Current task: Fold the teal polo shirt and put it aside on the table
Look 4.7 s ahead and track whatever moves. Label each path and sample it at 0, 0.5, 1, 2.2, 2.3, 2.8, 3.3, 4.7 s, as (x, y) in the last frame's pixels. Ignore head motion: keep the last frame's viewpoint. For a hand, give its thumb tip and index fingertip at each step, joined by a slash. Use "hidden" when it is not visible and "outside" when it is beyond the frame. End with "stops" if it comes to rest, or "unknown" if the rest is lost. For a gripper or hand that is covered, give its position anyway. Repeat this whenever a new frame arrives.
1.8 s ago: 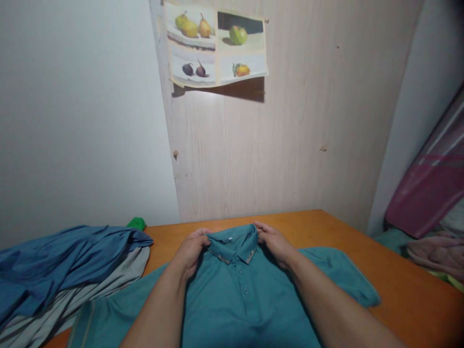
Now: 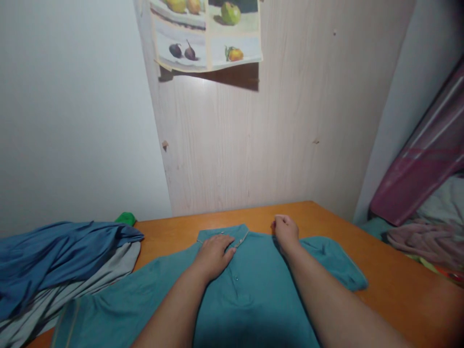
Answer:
teal polo shirt: (246, 311) (244, 313) (260, 315) (275, 297) (276, 297) (270, 294) (276, 293) (286, 291)
left hand: (235, 251)/(235, 241) (235, 247)/(231, 238) (236, 249)/(231, 239) (286, 242)/(285, 231) (285, 244)/(283, 230) (275, 241)/(279, 238) (279, 242)/(282, 237) (280, 225)/(276, 222)
right hand: (276, 217)/(273, 222) (261, 216)/(257, 223) (300, 253)/(297, 244) (329, 249)/(323, 246) (329, 246)/(326, 244) (345, 235)/(339, 242) (313, 268)/(305, 264) (339, 236)/(336, 238)

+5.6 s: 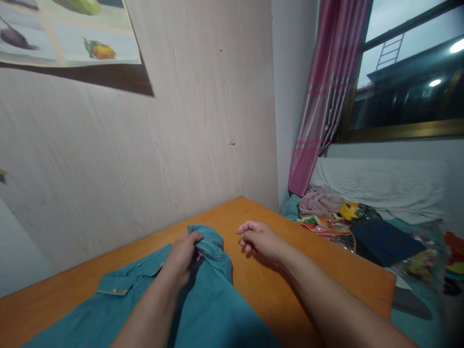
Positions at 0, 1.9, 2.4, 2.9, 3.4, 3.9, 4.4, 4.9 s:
teal polo shirt: (185, 317) (182, 304) (182, 304) (182, 304) (185, 318) (186, 324) (190, 329) outside
right hand: (244, 240)/(238, 233) (249, 232)/(252, 236) (250, 233)/(251, 237) (245, 237)/(252, 244) (242, 243)/(247, 244) (235, 242)/(232, 240) (230, 256)/(229, 244) (232, 271)/(235, 249)

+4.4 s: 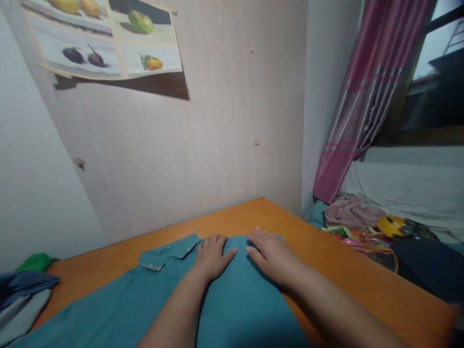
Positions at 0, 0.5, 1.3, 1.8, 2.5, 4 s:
teal polo shirt: (210, 311) outside (184, 335) (184, 335) outside outside
left hand: (235, 250)/(228, 240) (227, 263)/(219, 249) outside outside outside outside/(64, 342)
right hand: (250, 252)/(249, 241) (250, 267)/(254, 247) unknown

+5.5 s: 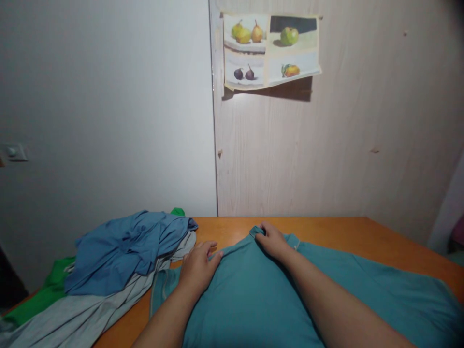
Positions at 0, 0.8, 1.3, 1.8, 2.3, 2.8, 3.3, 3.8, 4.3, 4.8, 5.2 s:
teal polo shirt: (276, 309) (272, 310) (276, 317) (282, 328) (286, 337) (278, 312) (277, 288) (284, 296) (298, 332) outside outside
left hand: (220, 254)/(216, 245) (213, 256)/(217, 255) (211, 262)/(214, 259) (212, 260)/(213, 259) (265, 274)/(254, 254) (275, 259)/(258, 239) (269, 236)/(256, 223) (258, 258)/(246, 245) (225, 297)/(220, 272) outside unknown
right hand: (258, 235)/(258, 234) (258, 237)/(257, 233) (283, 214)/(279, 217) (329, 259)/(325, 252) (302, 271)/(297, 248) (283, 255)/(283, 241) (276, 234)/(275, 225) (324, 252)/(321, 243) (373, 309)/(356, 283) outside/(438, 332) unknown

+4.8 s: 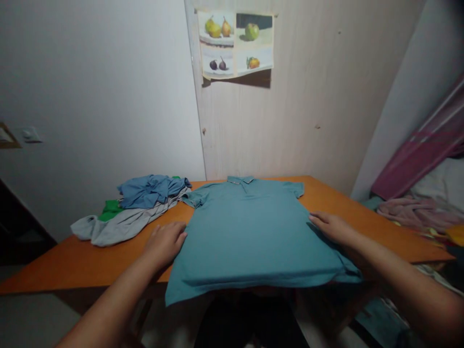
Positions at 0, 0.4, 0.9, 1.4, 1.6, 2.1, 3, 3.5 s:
left hand: (188, 234)/(189, 228) (191, 267)/(190, 255) (172, 289)/(184, 265) (168, 291)/(180, 273) (178, 293)/(179, 277) (212, 254)/(207, 239) (189, 226)/(189, 231) (188, 222)/(188, 228)
right hand: (310, 219)/(307, 216) (344, 251)/(334, 243) (353, 273)/(350, 268) (364, 277)/(352, 272) (364, 268)/(358, 273) (286, 238)/(283, 229) (310, 215)/(311, 217) unknown

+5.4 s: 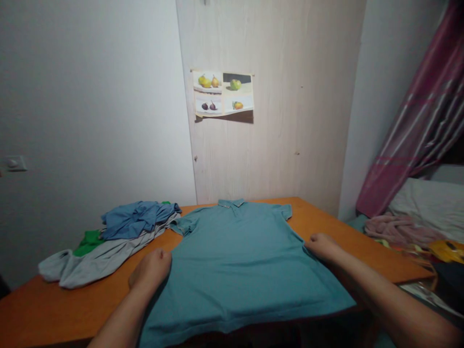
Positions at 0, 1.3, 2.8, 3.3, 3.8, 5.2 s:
left hand: (166, 252)/(165, 264) (202, 310)/(201, 301) (118, 343)/(136, 323) (168, 290)/(160, 301) (167, 243)/(165, 247) (169, 217)/(171, 219)
right hand: (300, 242)/(305, 246) (298, 267)/(296, 257) unknown

